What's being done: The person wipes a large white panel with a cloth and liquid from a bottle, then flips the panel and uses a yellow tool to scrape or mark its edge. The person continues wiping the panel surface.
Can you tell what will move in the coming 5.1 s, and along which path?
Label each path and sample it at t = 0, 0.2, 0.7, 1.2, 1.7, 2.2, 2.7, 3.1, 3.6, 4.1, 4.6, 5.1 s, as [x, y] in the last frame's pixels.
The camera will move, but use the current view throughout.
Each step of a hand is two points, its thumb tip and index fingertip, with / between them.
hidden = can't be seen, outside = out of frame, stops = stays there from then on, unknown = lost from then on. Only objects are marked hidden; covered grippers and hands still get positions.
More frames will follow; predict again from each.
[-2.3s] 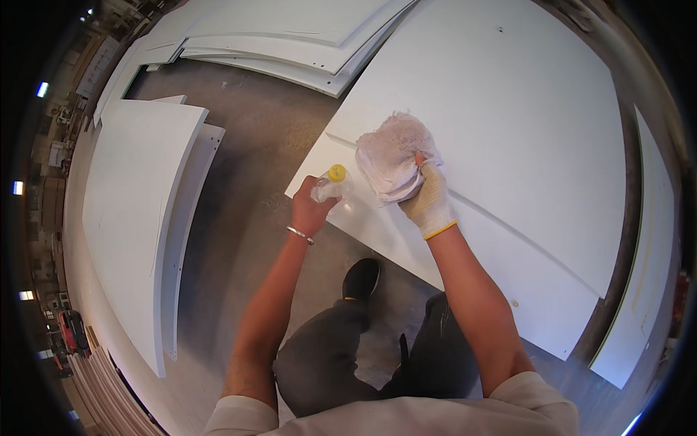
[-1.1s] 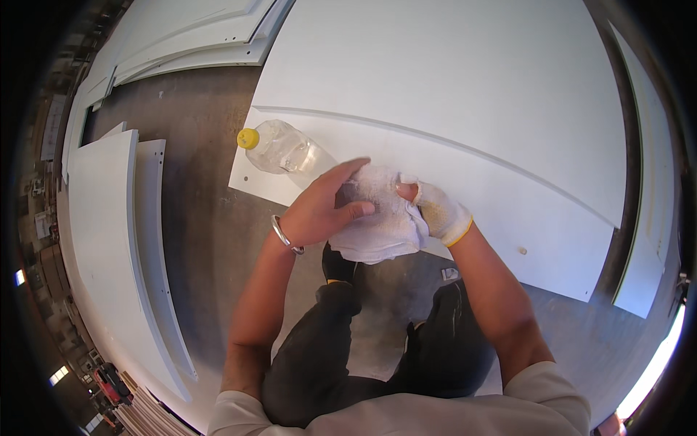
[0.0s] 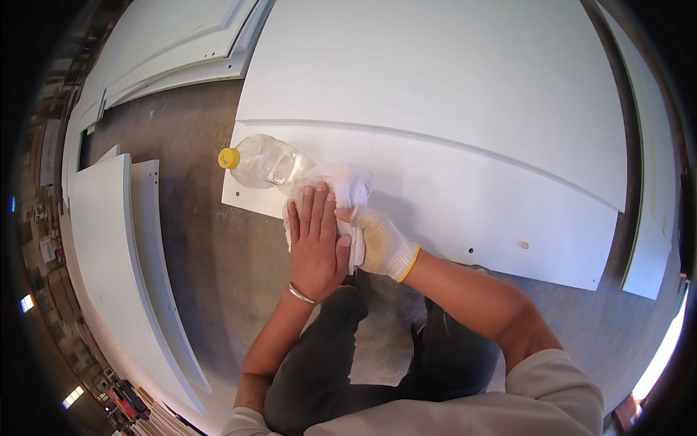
white wiping cloth: [335, 202] [333, 205] [363, 167] [364, 159] [335, 177] [316, 113] [375, 137] [305, 121] [382, 138] [360, 128] [548, 186] [535, 164]
clear plastic bottle with yellow cap: [267, 162] [267, 162] [267, 159] [269, 168] [255, 184] [244, 186] [227, 182] stops
left hand: [329, 230]/[317, 196] [344, 241]/[330, 199] [276, 168]/[251, 152] [270, 181]/[273, 164] [264, 197]/[245, 183] [263, 202]/[230, 194] [308, 213]/[294, 190] [308, 196]/[294, 174] [308, 196]/[296, 173] [306, 195]/[293, 172] [302, 195]/[290, 171] unknown
right hand: [342, 209]/[328, 207] [330, 217]/[321, 217] [379, 162]/[366, 157] [379, 150]/[362, 143] [374, 146]/[344, 148] [321, 135]/[301, 110] [376, 158]/[358, 136] [307, 147]/[296, 127] [390, 161]/[380, 138] [359, 155]/[350, 133] [537, 197]/[537, 176] [526, 181]/[529, 161]

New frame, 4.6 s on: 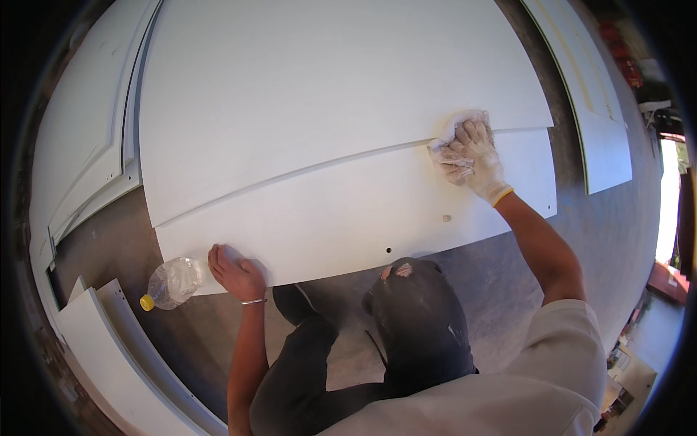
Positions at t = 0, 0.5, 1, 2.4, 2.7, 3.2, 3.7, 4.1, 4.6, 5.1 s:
white wiping cloth: [460, 145] [438, 131] [481, 131] [523, 113] [382, 136] [163, 223] [385, 234] [479, 370] [546, 304] [587, 267]
clear plastic bottle with yellow cap: [174, 282] [174, 282] [174, 282] [174, 282] [174, 282] [175, 283] [219, 308] [361, 361] [516, 302] [585, 254]
right hand: [453, 161]/[444, 142] [435, 150]/[430, 130] [462, 147]/[459, 123] [516, 123]/[515, 113] [383, 156]/[371, 134] [163, 242]/[156, 225] [412, 217]/[386, 213] [504, 377]/[493, 351] [549, 330]/[552, 294] [589, 278]/[591, 260]

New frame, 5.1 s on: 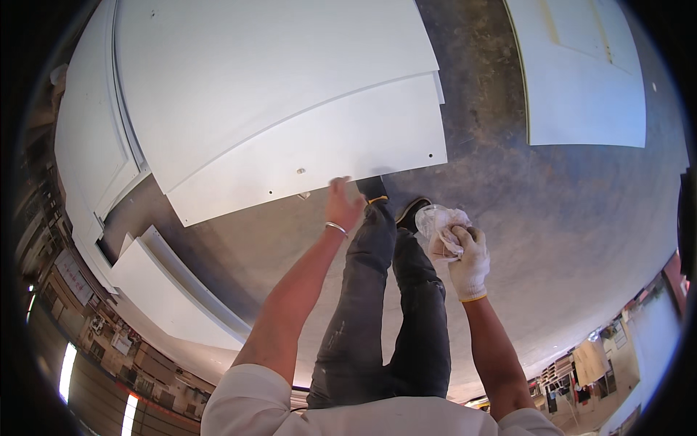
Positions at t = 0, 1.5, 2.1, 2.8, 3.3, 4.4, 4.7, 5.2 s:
white wiping cloth: [448, 233] [596, 39] hidden hidden hidden hidden hidden hidden
clear plastic bottle with yellow cap: [429, 221] [576, 17] hidden hidden hidden hidden hidden hidden
left hand: [360, 200]/[349, 182] [425, 18]/[423, 18] outside outside unknown
right hand: [450, 245]/[455, 227] [602, 46]/[599, 35] unknown

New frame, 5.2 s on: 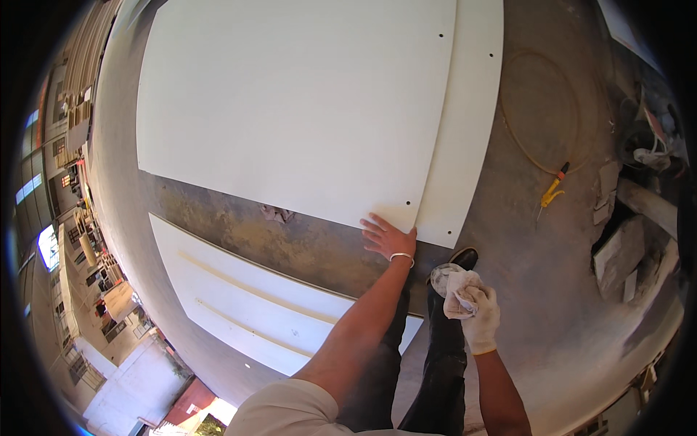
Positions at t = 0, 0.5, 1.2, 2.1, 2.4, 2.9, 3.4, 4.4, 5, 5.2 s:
white wiping cloth: [462, 294] [454, 291] [464, 302] [501, 291] [467, 293] [493, 268] [465, 246] [511, 99] [487, 114] outside
clear plastic bottle with yellow cap: [444, 279] [428, 277] [443, 293] [485, 283] [455, 288] [444, 283] [372, 266] [418, 85] [386, 66] [386, 66]
large white panel: [294, 93] [288, 106] [287, 100] [318, 111] [396, 132] stops
left hand: [415, 229]/[371, 219] [416, 228]/[401, 198] [327, 221]/[339, 224] [385, 246]/[386, 247] [431, 286]/[425, 258] [451, 284]/[442, 267] [390, 265]/[391, 250] [410, 120]/[393, 105] [376, 165]/[329, 163] [374, 172]/[327, 173]
right hand: [464, 305]/[468, 290] [457, 303]/[458, 288] [467, 311]/[467, 298] [501, 301]/[506, 288] [471, 301]/[470, 289] [496, 287]/[493, 261] [473, 259]/[468, 231] [527, 87]/[509, 90] [494, 117]/[475, 111] [492, 2]/outside

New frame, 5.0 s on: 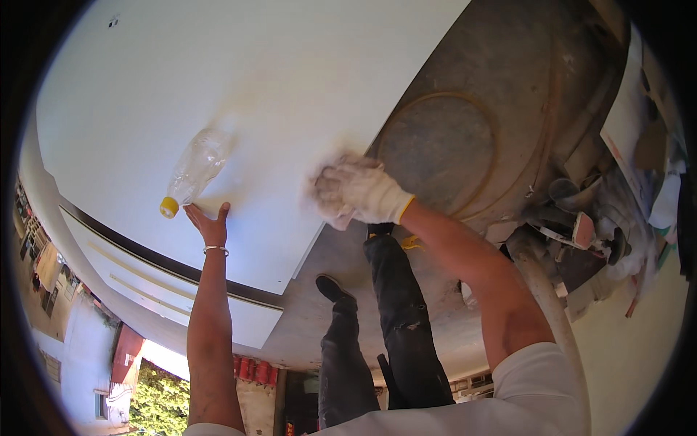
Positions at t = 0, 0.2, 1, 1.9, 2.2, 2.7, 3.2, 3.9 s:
white wiping cloth: [338, 187] [470, 3] [425, 42] [356, 156] [338, 196] [291, 260] [319, 229] [348, 199]
left hand: [227, 201]/[185, 197] [227, 204]/[185, 203] [225, 187]/[186, 191] [227, 236]/[206, 232] [227, 234]/[205, 231] [227, 230]/[205, 224] [228, 231]/[206, 223] unknown
right hand: [346, 192]/[325, 181] [430, 23]/[436, 11] [412, 72]/[419, 55] [349, 175]/[337, 156] [346, 202]/[324, 191] [306, 266]/[290, 269] [338, 236]/[320, 239] [366, 208]/[338, 204]

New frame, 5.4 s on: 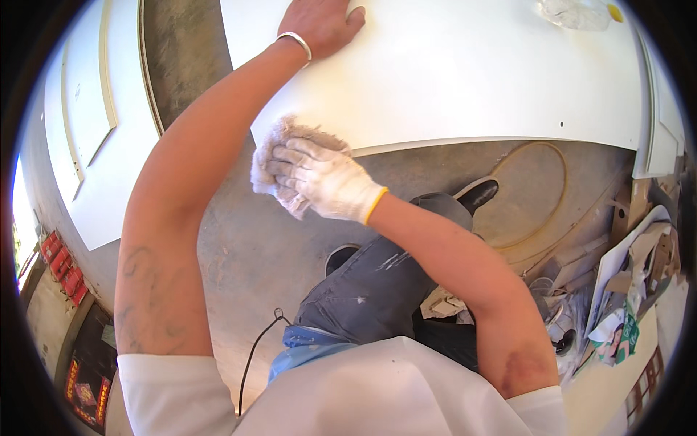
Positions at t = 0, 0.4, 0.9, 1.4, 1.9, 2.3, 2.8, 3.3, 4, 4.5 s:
white wiping cloth: [294, 163] [554, 120] [554, 125] [543, 133] [522, 131] [504, 139] [451, 144] [542, 141] [578, 144] [549, 141]
left hand: [353, 9]/outside [350, 9]/outside [337, 9]/outside [338, 7]/outside unknown
right hand: [307, 184]/[282, 166] [538, 125]/[539, 105] [521, 136]/[521, 112] [531, 142]/[551, 119] [511, 142]/[526, 118] [500, 152]/[504, 123] [441, 162]/[435, 132] [531, 153]/[530, 137] [566, 160]/[567, 149] [538, 158]/[535, 139]

